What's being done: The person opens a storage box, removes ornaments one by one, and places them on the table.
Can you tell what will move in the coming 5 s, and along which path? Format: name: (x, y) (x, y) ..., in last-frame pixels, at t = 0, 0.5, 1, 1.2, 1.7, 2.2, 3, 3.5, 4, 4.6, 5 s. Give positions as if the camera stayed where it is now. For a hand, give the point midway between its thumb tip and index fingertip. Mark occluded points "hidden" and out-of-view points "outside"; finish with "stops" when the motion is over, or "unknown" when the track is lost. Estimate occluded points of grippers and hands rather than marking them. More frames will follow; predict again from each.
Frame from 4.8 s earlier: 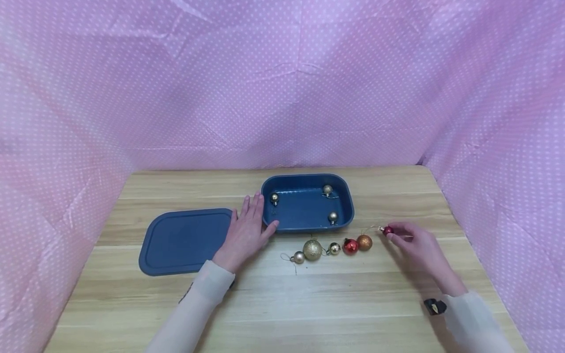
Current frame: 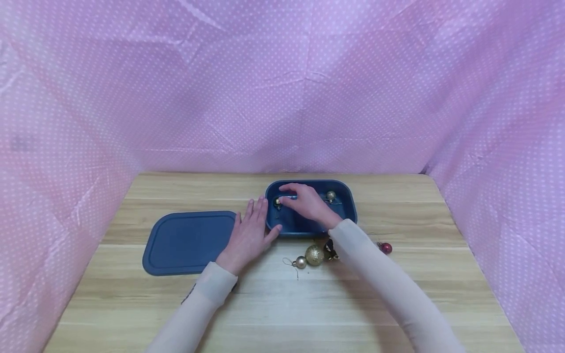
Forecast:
small shiny gold ornament: (278, 202) (278, 202) (278, 203) (278, 203) (279, 199) (286, 190) (297, 190) (305, 190) (317, 195) (331, 216) (338, 229)
right hand: (277, 194) (275, 198) (274, 199) (274, 200) (276, 199) (284, 191) (296, 190) (304, 190) (316, 196) (331, 218) (337, 231)

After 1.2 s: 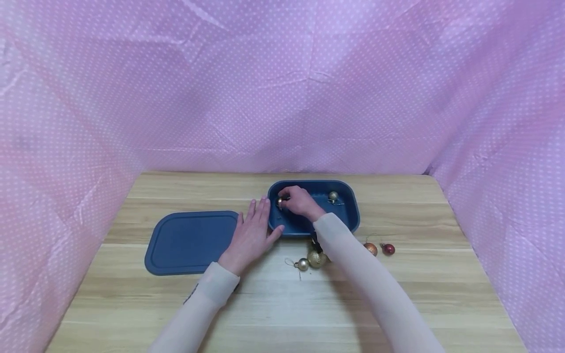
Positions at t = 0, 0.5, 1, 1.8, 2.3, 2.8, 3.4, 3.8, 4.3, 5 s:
small shiny gold ornament: (281, 203) (282, 200) (288, 191) (300, 190) (308, 191) (320, 196) (334, 217) (341, 230) (346, 245) (340, 265)
right hand: (277, 200) (278, 199) (286, 191) (298, 190) (307, 191) (318, 197) (334, 219) (339, 232) (345, 248) (340, 268)

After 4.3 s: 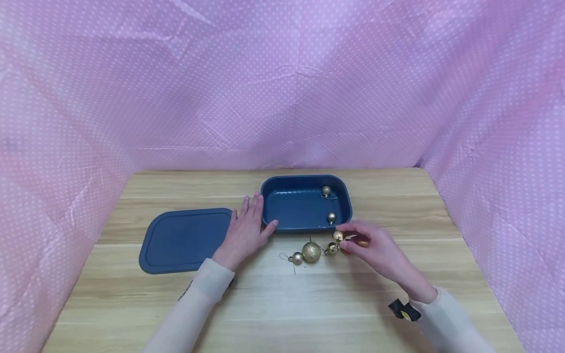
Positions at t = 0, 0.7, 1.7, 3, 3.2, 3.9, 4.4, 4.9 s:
small shiny gold ornament: (338, 237) (333, 257) (327, 266) stops
right hand: (338, 240) (333, 261) (326, 268) (347, 233) (353, 219) (345, 202) stops

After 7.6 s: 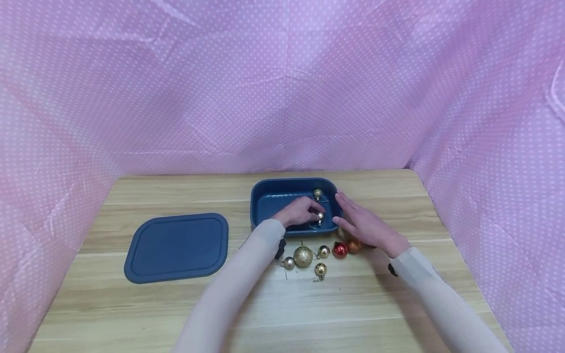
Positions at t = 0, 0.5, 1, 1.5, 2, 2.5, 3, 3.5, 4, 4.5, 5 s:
small matte gold ornament: (320, 216) (314, 206) (302, 198) (294, 205) (289, 225) (283, 242) (278, 256) (275, 262) stops
left hand: (321, 217) (316, 206) (301, 198) (292, 205) (287, 226) (282, 244) (276, 258) (274, 266) stops

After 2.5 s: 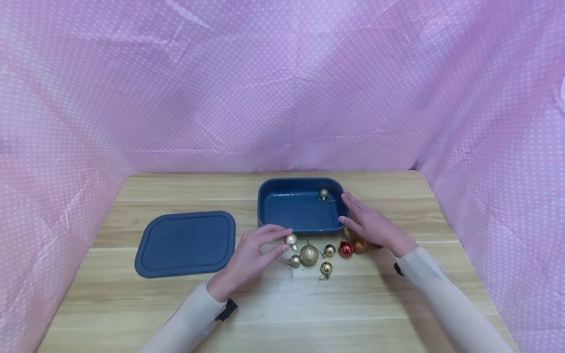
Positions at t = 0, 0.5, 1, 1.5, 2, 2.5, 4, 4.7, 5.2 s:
small matte gold ornament: (290, 239) (286, 254) (282, 260) stops
small glittery gold ornament: (324, 193) (324, 193) (324, 193) (324, 193) (324, 193) (324, 193) (324, 193) (322, 193) (309, 197)
left hand: (289, 241) (283, 256) (281, 263) (279, 266) (278, 266) (278, 266) (270, 205) unknown

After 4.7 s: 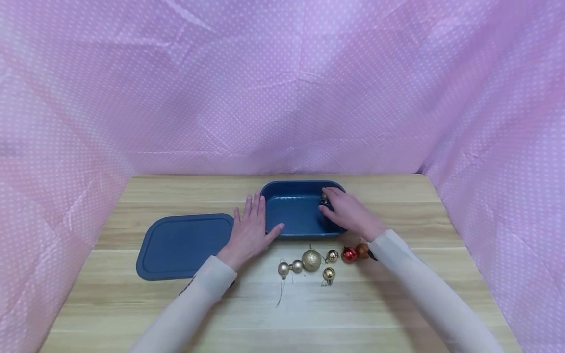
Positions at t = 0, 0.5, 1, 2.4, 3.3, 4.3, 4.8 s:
small glittery gold ornament: (325, 197) (311, 200) (306, 204) (313, 200) (324, 209) (337, 237) (342, 250)
right hand: (320, 198) (308, 202) (302, 203) (308, 198) (319, 208) (333, 237) (338, 252)

